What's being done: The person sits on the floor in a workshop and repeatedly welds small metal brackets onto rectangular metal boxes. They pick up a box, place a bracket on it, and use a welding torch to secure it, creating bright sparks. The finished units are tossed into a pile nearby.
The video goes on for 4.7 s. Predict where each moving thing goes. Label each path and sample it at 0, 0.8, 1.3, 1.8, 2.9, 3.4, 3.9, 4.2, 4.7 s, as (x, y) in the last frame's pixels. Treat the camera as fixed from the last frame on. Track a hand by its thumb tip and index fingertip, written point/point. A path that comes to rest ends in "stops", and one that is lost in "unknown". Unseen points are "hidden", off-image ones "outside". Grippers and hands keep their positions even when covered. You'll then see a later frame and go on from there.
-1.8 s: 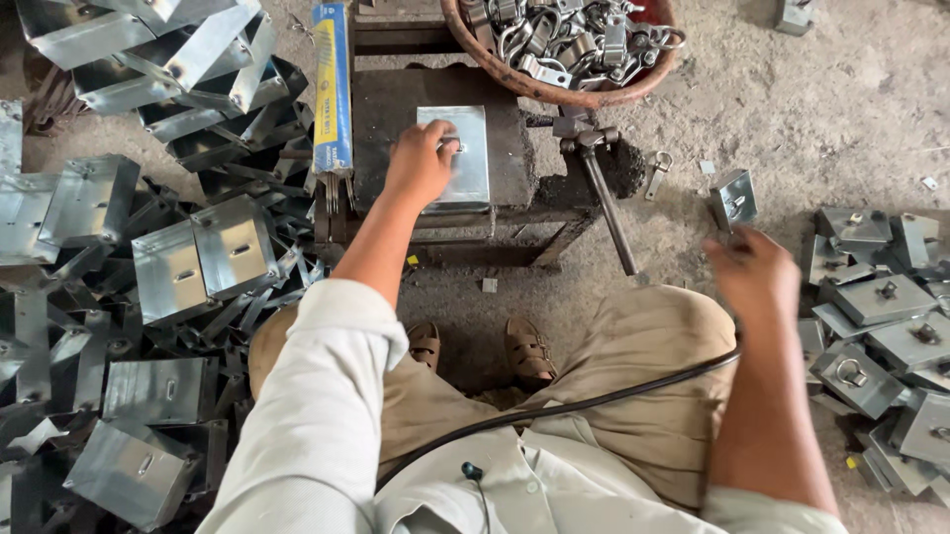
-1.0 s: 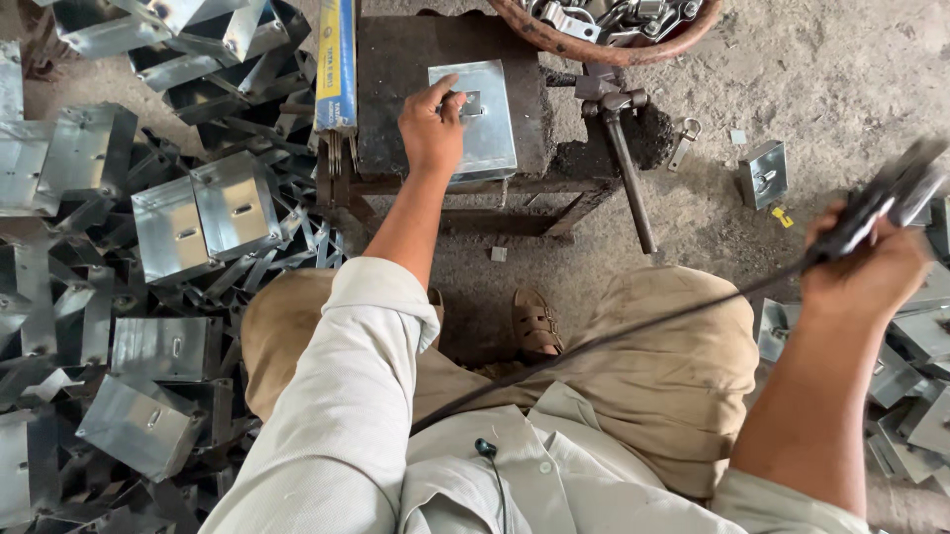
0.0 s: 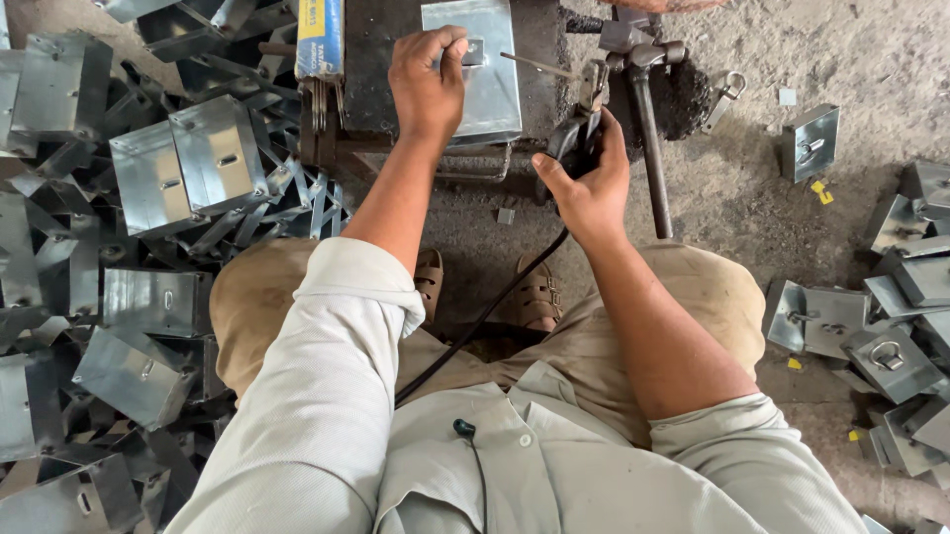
welding electrode holder with black cable: (576, 131) (566, 132) (563, 132) (569, 133) (575, 125) (561, 131) (562, 130) (560, 130) (640, 99)
left hand: (461, 42)/(459, 36) (462, 40)/(458, 36) (461, 40)/(459, 36) (461, 41)/(459, 36) (455, 43)/(458, 33) (459, 41)/(450, 37) (459, 45)/(450, 34) (458, 42)/(450, 36) (445, 37)/(436, 22)
right hand: (537, 155)/(585, 107) (524, 156)/(571, 105) (525, 158)/(565, 110) (528, 152)/(577, 104) (533, 145)/(566, 120) (529, 152)/(556, 109) (529, 147)/(561, 110) (524, 147)/(550, 118) (589, 112)/(630, 89)

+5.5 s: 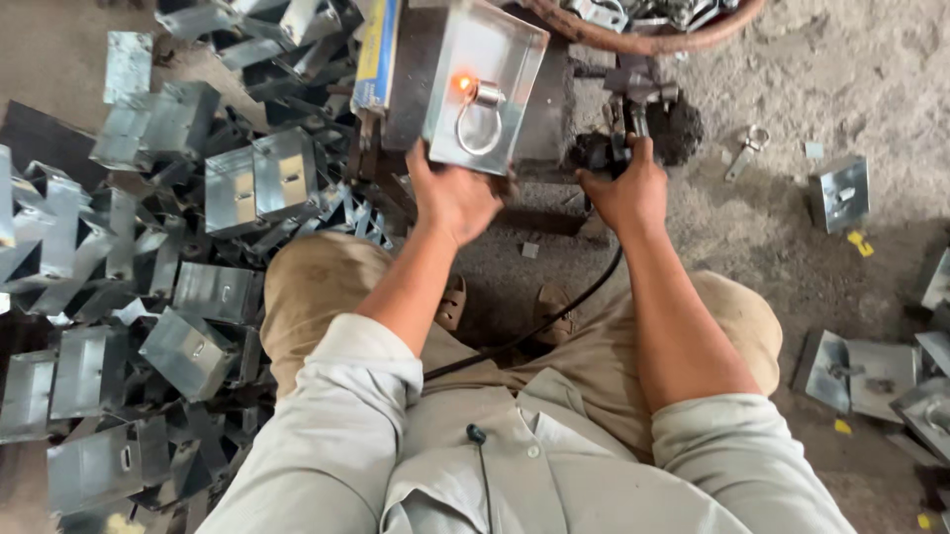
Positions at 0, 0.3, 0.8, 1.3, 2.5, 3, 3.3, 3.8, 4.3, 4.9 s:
welding electrode holder with black cable: (626, 145) (617, 151) (637, 147) (583, 161) (573, 175) (572, 176) (567, 174) (638, 155) (464, 204) (484, 178)
metal box with ring bracket: (484, 89) (467, 94) (490, 119) (492, 119) (495, 118) (495, 115) (495, 115) (485, 108) stops
left hand: (418, 143)/(487, 131) (415, 152)/(497, 149) (448, 165)/(441, 79) (433, 168)/(434, 90) (436, 170)/(435, 89) (436, 169)/(434, 91) (435, 168)/(433, 87) (512, 223)/(493, 184) (554, 292)/(557, 261) (557, 292)/(562, 264)
right hand: (581, 174)/(631, 139) (583, 188)/(633, 153) (625, 161)/(642, 136) (563, 177)/(596, 149) (559, 177)/(575, 158) (553, 178)/(575, 156) (551, 178)/(571, 156) (641, 160)/(642, 135) (463, 236)/(476, 181) (478, 207)/(496, 152)

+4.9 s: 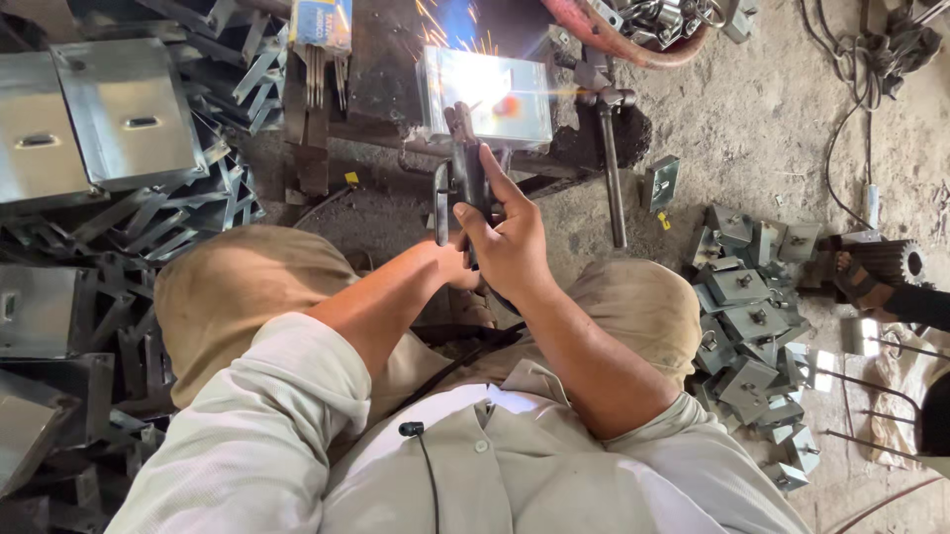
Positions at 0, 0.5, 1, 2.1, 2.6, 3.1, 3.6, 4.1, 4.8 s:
welding electrode holder with black cable: (468, 175) (465, 171) (471, 172) (470, 172) (492, 168) (744, 291) (676, 321) (658, 312) (698, 351)
metal box with ring bracket: (487, 96) (487, 96) (487, 96) (487, 96) (487, 96) (487, 96) (487, 96) (450, 59) (873, 263)
left hand: (486, 291)/(485, 260) (484, 291)/(485, 260) (486, 289)/(487, 258) (483, 282)/(486, 253) (483, 280)/(487, 250) (487, 349)/(473, 319) (435, 152)/(429, 86) (383, 107)/outside (797, 274)/(877, 205)
right hand: (460, 210)/(484, 147) (461, 210)/(486, 147) (465, 208)/(489, 149) (465, 208)/(488, 144) (493, 217)/(522, 139) (801, 271)/(738, 257) (676, 323)/(664, 322) (663, 315)/(656, 322) (642, 325)/(647, 327)

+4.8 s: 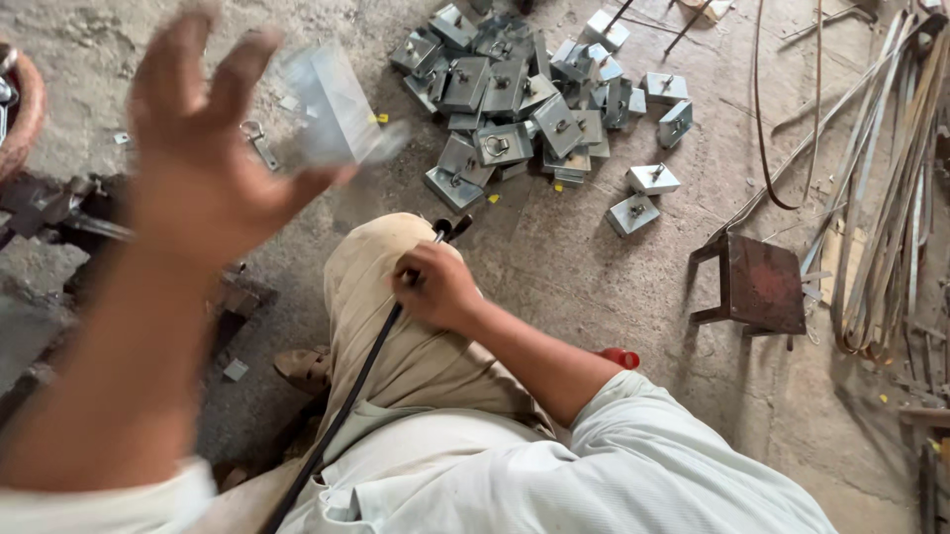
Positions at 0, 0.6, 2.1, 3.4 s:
slotted metal box: hidden hidden outside (47, 424)
left hand: (343, 169)/(269, 39) outside/(319, 510) outside outside
right hand: (397, 281)/(402, 276) (323, 372)/(314, 354) (193, 374)/(193, 357) (154, 392)/(151, 358)

